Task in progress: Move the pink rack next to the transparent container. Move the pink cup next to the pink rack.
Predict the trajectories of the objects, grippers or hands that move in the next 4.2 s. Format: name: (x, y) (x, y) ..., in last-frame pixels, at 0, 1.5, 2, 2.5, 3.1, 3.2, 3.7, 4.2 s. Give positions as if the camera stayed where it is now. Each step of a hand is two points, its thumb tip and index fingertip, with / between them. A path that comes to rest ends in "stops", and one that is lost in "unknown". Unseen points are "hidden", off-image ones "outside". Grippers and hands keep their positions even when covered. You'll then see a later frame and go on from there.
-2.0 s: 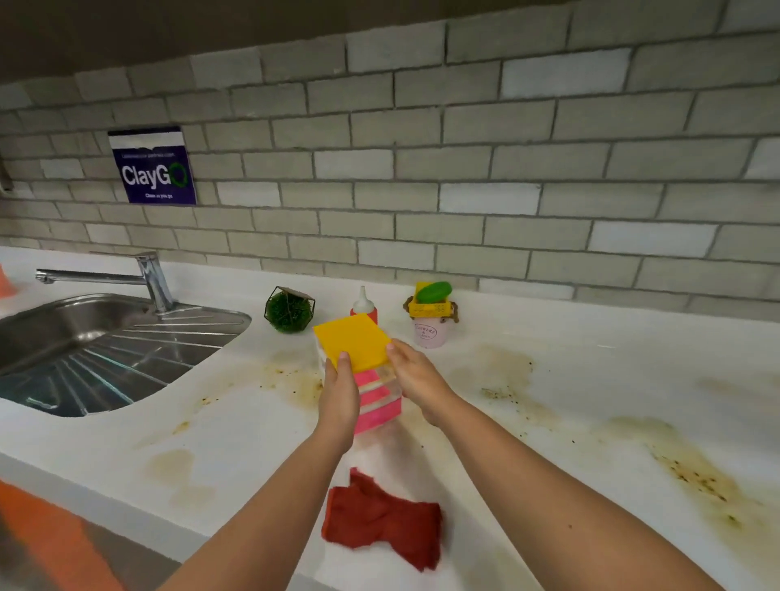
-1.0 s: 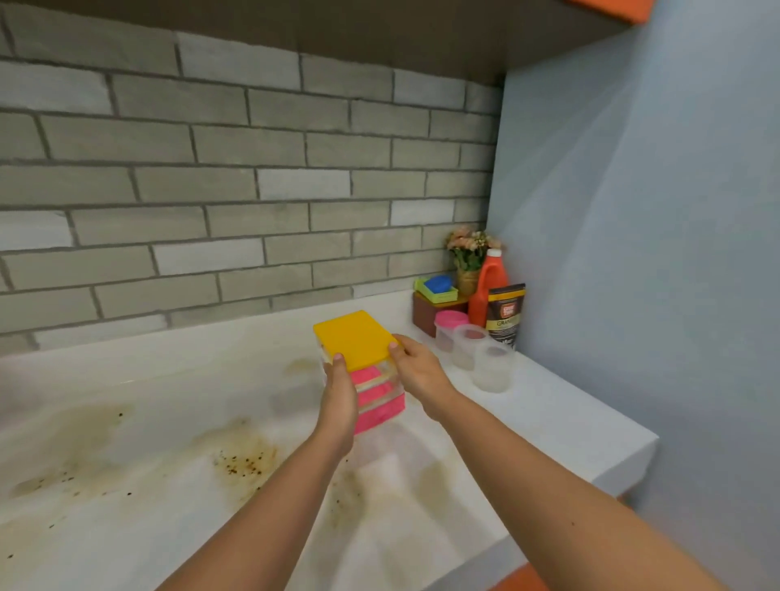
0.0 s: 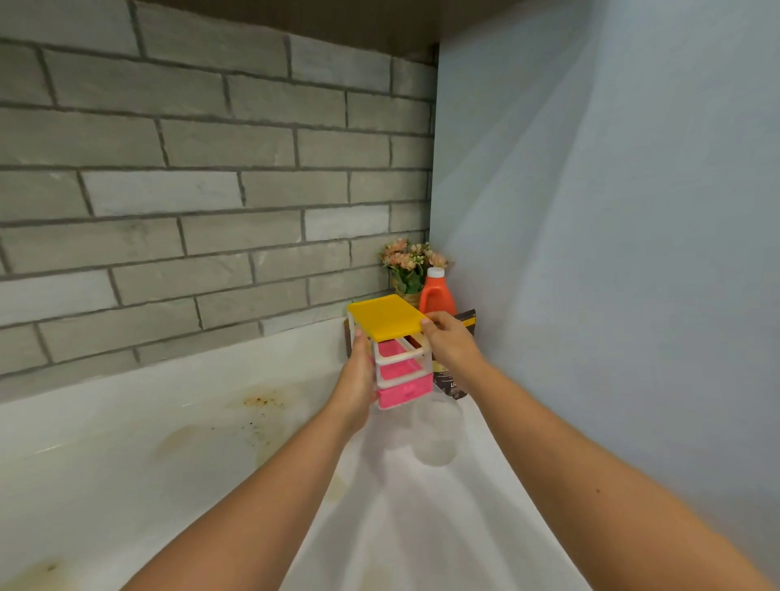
pink and white rack with yellow top: (392, 350) (404, 335) stops
left hand: (366, 328)/(401, 337) (319, 359)/(325, 354) outside outside outside outside outside outside
right hand: (423, 317)/(420, 317) (363, 307)/(358, 305) outside/(19, 458) outside outside outside outside outside

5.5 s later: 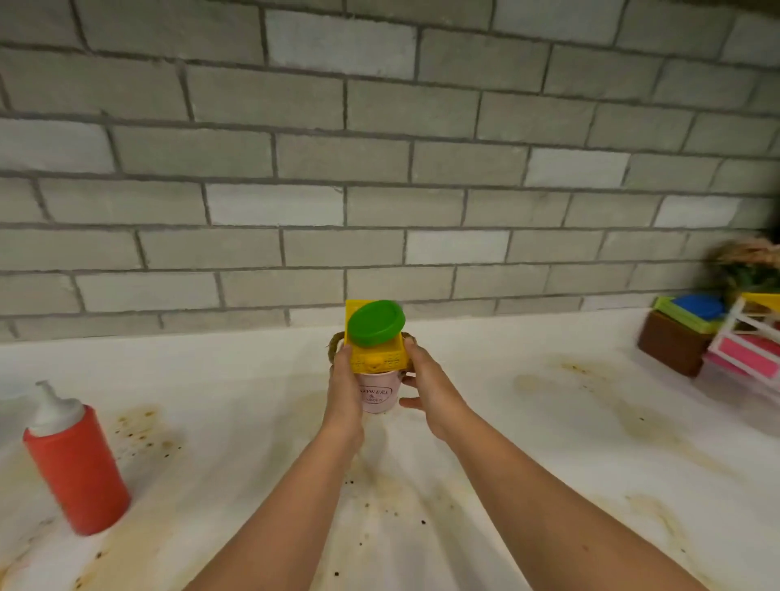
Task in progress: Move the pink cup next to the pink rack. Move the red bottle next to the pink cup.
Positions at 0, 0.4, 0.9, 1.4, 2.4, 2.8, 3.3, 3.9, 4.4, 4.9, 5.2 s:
pink cup with yellow tray and green lid: (377, 361) (567, 393) outside outside outside outside outside outside stops
left hand: (353, 342)/(372, 338) (571, 373)/(612, 375) outside outside outside outside outside outside outside (483, 570)/(479, 578) (310, 548)/(311, 547)
right hand: (410, 336)/(393, 335) (621, 370)/(587, 365) outside outside outside outside outside outside outside (534, 483)/(527, 532) (374, 466)/(371, 491)

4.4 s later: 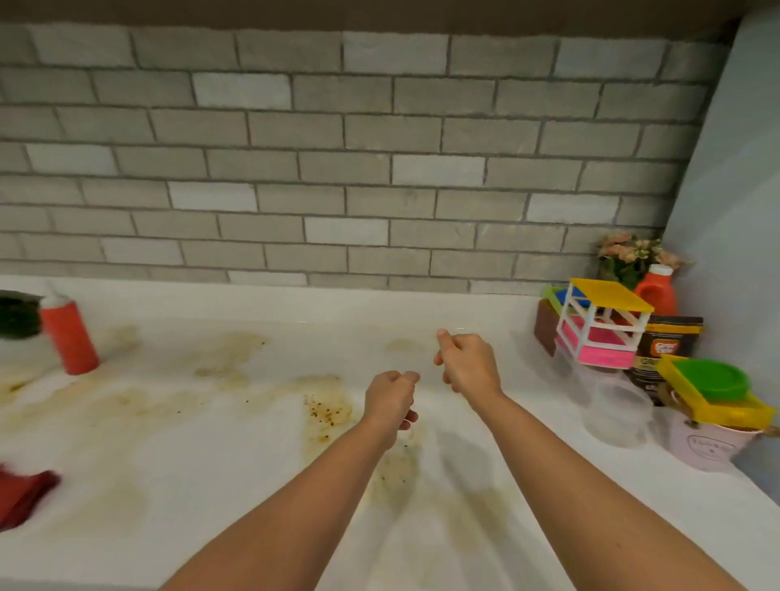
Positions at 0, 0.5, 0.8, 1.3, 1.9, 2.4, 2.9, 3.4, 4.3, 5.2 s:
red squeeze bottle: (68, 334) (68, 334) (68, 334) (68, 334) (62, 337) (90, 321) (202, 324) (364, 370) (659, 429) outside
left hand: (415, 376)/(416, 391) (182, 379)/(186, 387) (110, 358)/(118, 363) (23, 337)/(36, 343) (33, 315)/(41, 306) (59, 296)/(71, 289) (179, 294)/(195, 287) (348, 335)/(363, 326) (636, 365)/(664, 382) (752, 400)/outside
right hand: (443, 329)/(438, 365) (230, 345)/(224, 373) (162, 332)/(171, 352) (103, 323)/(106, 329) (50, 322)/(70, 310) (73, 303)/(96, 287) (182, 301)/(205, 283) (356, 343)/(376, 321) (659, 391)/(697, 376) (779, 445)/outside

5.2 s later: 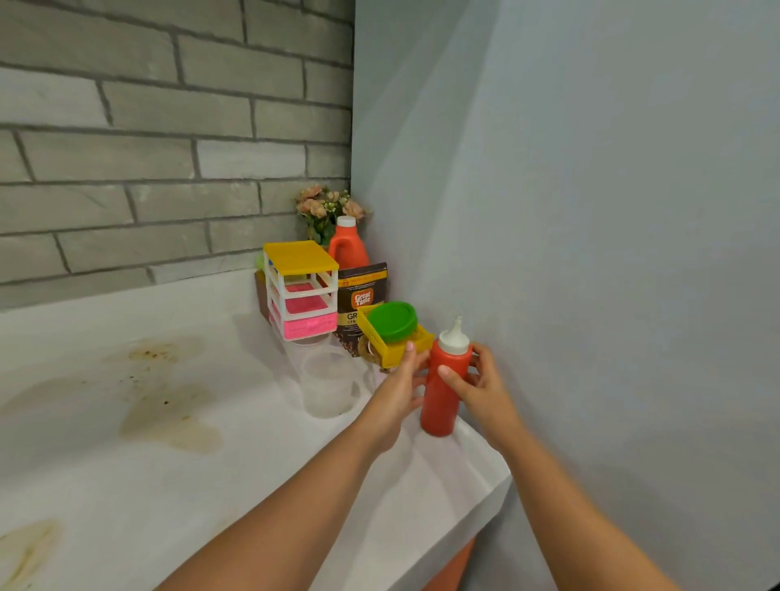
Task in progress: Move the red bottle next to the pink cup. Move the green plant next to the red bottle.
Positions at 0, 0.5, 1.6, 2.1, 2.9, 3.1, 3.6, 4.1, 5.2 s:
left hand: (413, 340)/(439, 346) (375, 330)/(405, 342) unknown
right hand: (439, 369)/(455, 346) (446, 320)/(455, 303) unknown

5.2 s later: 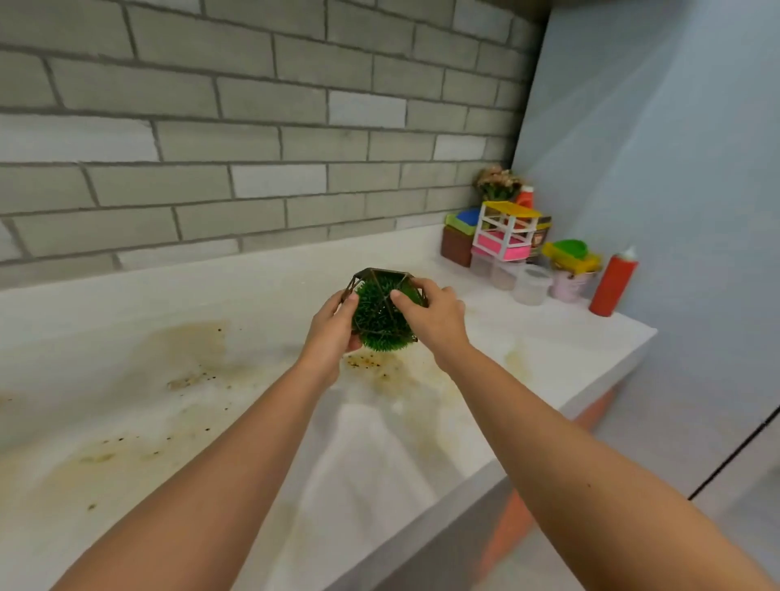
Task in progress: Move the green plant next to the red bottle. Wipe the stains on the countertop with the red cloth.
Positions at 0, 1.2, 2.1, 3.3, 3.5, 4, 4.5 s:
green plant in geometric wire frame: (385, 311) (593, 289) (605, 300) (609, 300) (609, 300) hidden hidden
left hand: (354, 292)/(362, 290) (569, 262)/(562, 271) (582, 282)/(584, 291) (522, 285)/(524, 292) (484, 297)/(486, 300) (276, 409)/(289, 409) outside
right hand: (394, 285)/(409, 278) (606, 263)/(607, 276) (614, 277)/(611, 291) (541, 271)/(534, 273) (495, 287)/(489, 291) (307, 388)/(302, 395) outside

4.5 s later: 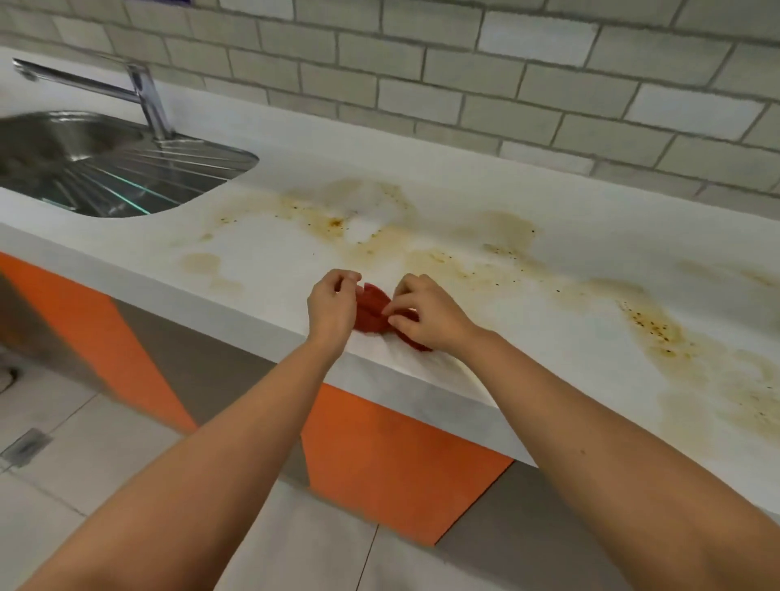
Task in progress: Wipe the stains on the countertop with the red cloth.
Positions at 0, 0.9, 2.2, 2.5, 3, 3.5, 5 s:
red cloth: (380, 313) (311, 287) (239, 240) (227, 251) (183, 240) (201, 224) (141, 213)
left hand: (348, 276)/(361, 277) (178, 224)/(188, 226) (150, 210)/(166, 202) (117, 200)/(148, 198) (82, 190)/(119, 192) (51, 184)/(87, 185) (36, 177)/(83, 182)
right hand: (388, 316)/(382, 309) (318, 294)/(314, 278) (229, 246)/(246, 230) (233, 259)/(239, 247) (190, 248)/(197, 238) (210, 231)/(215, 221) (140, 218)/(149, 208)

